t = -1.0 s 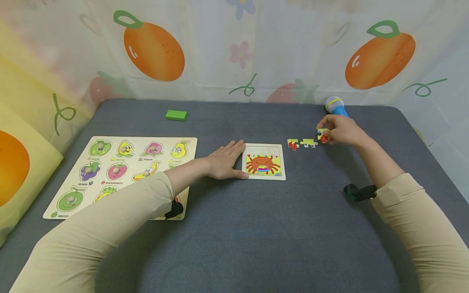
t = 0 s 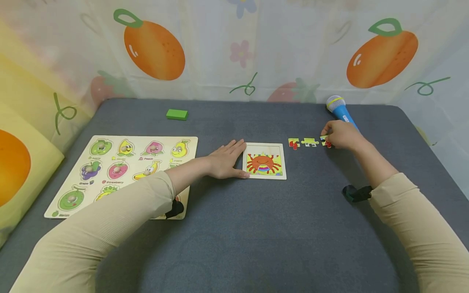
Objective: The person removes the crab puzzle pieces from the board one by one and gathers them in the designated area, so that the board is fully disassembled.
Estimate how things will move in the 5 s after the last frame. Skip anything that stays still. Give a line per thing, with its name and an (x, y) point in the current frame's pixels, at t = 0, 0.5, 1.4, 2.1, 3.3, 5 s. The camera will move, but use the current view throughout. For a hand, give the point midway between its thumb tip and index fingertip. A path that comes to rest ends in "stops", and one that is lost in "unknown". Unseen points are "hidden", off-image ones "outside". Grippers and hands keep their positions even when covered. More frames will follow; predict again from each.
right hand: (320, 138) (320, 138) (318, 134) (297, 132) (262, 146) (252, 159)

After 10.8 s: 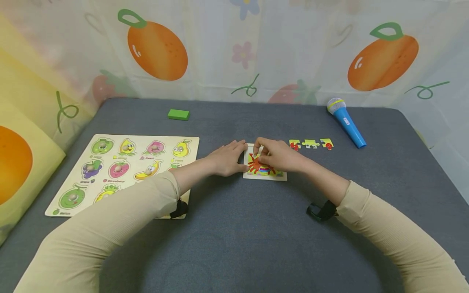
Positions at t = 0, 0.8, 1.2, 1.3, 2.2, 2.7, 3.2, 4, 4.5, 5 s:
jigsaw piece with red crab legs: (254, 159) (254, 159) (254, 158) (255, 156) (281, 148) (295, 148) (297, 156) stops
right hand: (253, 157) (253, 157) (253, 155) (253, 154) (280, 144) (292, 147) (295, 154) stops

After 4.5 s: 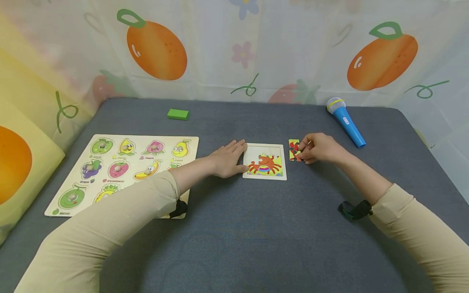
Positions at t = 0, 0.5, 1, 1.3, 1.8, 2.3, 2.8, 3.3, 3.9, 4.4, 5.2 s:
right hand: (294, 154) (294, 154) (289, 151) (282, 151) (269, 154) (262, 159) (262, 160) (261, 161) (262, 161) (262, 160) (263, 153)

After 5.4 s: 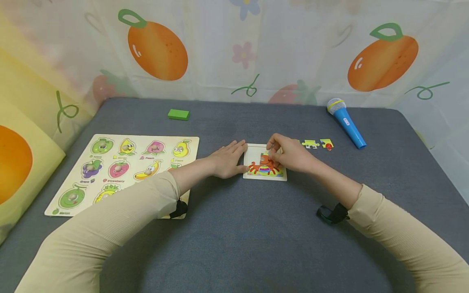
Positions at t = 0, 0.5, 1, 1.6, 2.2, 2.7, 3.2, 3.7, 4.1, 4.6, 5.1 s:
jigsaw piece with orange crab face: (266, 160) (267, 159) (269, 156) (279, 152) (295, 147) (309, 148) (314, 155) (313, 157) stops
right hand: (264, 152) (264, 151) (266, 149) (277, 145) (292, 142) (304, 142) (308, 148) (308, 150) (308, 150) (308, 149) (300, 148)

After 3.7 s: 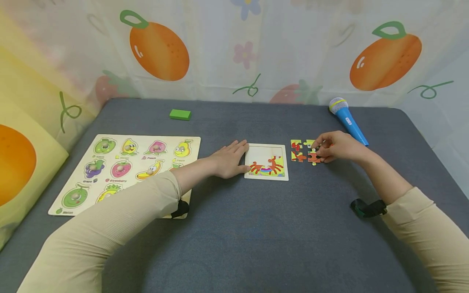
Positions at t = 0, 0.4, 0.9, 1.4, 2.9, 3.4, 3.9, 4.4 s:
right hand: (309, 150) (310, 150) (309, 149) (302, 147) (273, 161) stops

